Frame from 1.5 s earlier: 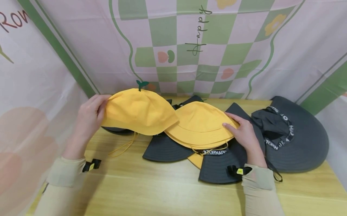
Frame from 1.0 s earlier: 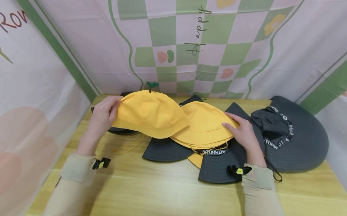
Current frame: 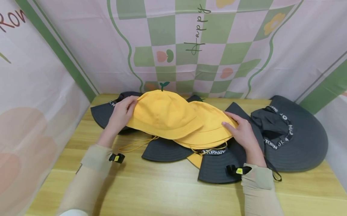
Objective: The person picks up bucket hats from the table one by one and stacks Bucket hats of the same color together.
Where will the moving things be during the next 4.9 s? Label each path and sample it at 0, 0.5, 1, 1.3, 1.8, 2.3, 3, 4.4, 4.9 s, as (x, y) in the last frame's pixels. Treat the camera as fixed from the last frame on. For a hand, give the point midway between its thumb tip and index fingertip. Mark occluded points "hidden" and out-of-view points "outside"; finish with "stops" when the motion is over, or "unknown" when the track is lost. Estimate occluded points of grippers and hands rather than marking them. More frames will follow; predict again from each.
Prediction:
yellow bucket hat with green sprout: (164, 114) (170, 114) (177, 115) (183, 117) (189, 119) (194, 121) (194, 122) hidden (199, 118)
yellow bucket hat: (211, 126) (214, 129) (217, 132) (217, 136) (209, 144) (204, 147) (202, 148) hidden (209, 144)
left hand: (146, 100) (153, 101) (159, 102) (164, 102) (172, 104) (176, 105) (178, 108) (203, 152) (203, 163)

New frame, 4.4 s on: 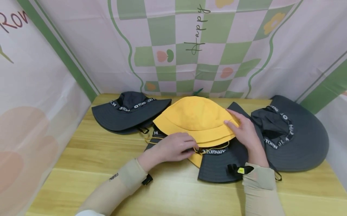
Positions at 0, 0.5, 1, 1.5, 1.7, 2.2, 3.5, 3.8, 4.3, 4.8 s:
yellow bucket hat with green sprout: hidden (199, 118) (202, 117) (202, 117) (201, 117) (202, 117) (207, 113) (210, 111) (212, 112) (214, 113)
yellow bucket hat: hidden (209, 143) (210, 143) (210, 143) (211, 143) (211, 142) (217, 138) (220, 136) (224, 137) (224, 138)
yellow bucket hat with green sprout: (196, 160) (196, 160) (199, 160) (201, 156) (201, 156) (200, 154) (204, 147) (202, 141) (194, 135) (192, 134)
left hand: (203, 151) (203, 163) (204, 159) (204, 159) (204, 160) (204, 159) (205, 141) (202, 134) (194, 123) (189, 118)

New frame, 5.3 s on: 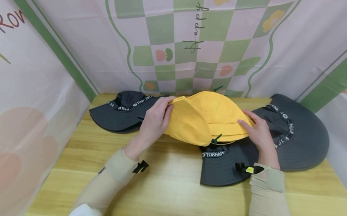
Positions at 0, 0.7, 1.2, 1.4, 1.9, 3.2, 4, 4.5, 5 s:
yellow bucket hat with green sprout: (222, 114) (225, 115) (226, 115) (227, 115) (228, 116) (229, 117) hidden hidden hidden
yellow bucket hat with green sprout: (187, 122) (182, 116) (182, 115) (182, 116) (186, 120) (186, 112) (198, 112) (204, 115) (206, 117)
left hand: (181, 102) (174, 84) (167, 83) (166, 85) (167, 93) (161, 95) (171, 103) (178, 109) (177, 109)
right hand: (248, 113) (247, 114) (247, 114) (247, 114) (247, 114) (246, 115) (244, 115) (242, 117) (241, 118)

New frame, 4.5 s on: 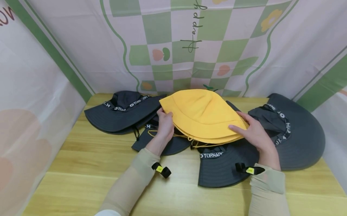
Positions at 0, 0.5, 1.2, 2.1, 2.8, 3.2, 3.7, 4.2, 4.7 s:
yellow bucket hat with green sprout: (202, 115) (204, 117) (206, 120) (203, 123) (201, 122) (197, 118) (185, 118) (171, 120) (157, 125)
left hand: (176, 109) (175, 109) (186, 111) (186, 113) (186, 113) (182, 109) (169, 107) (158, 109) (144, 111)
right hand: (240, 117) (240, 118) (240, 117) (240, 124) (238, 117) (238, 112) (225, 113) (212, 117) (198, 122)

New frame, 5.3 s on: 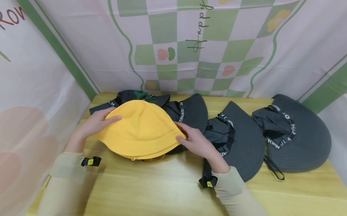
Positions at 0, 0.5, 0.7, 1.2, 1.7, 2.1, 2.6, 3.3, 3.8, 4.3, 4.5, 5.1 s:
yellow bucket hat with green sprout: (139, 128) (121, 132) (116, 131) (111, 131) (106, 132) (106, 132) (106, 132) (108, 136) (102, 131) stops
dark grey wide-brim hat with lettered band: (188, 116) (188, 116) (188, 116) (188, 116) (188, 116) (188, 116) (188, 116) (188, 116) (188, 116) (188, 116) (188, 116) (177, 127)
left hand: (129, 116) (112, 114) (109, 112) (103, 110) (101, 111) (102, 110) (103, 109) (121, 107) (151, 121) (165, 131) stops
right hand: (182, 129) (163, 136) (157, 138) (148, 143) (140, 145) (138, 145) (138, 145) (150, 139) (177, 129) (201, 119) (205, 117) (212, 114)

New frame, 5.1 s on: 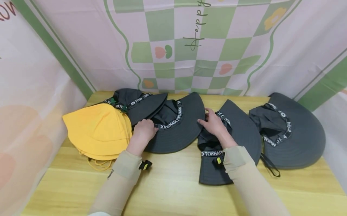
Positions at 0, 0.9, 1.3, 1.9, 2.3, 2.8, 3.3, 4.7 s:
dark grey wide-brim hat with lettered band: (175, 124) (181, 124) (188, 126) (200, 131) stops
left hand: (161, 128) (166, 126) (171, 126) (180, 126) (181, 124) (180, 122) (178, 123) (171, 105)
right hand: (210, 113) (215, 113) (224, 115) (236, 116) (241, 118) (245, 122) stops

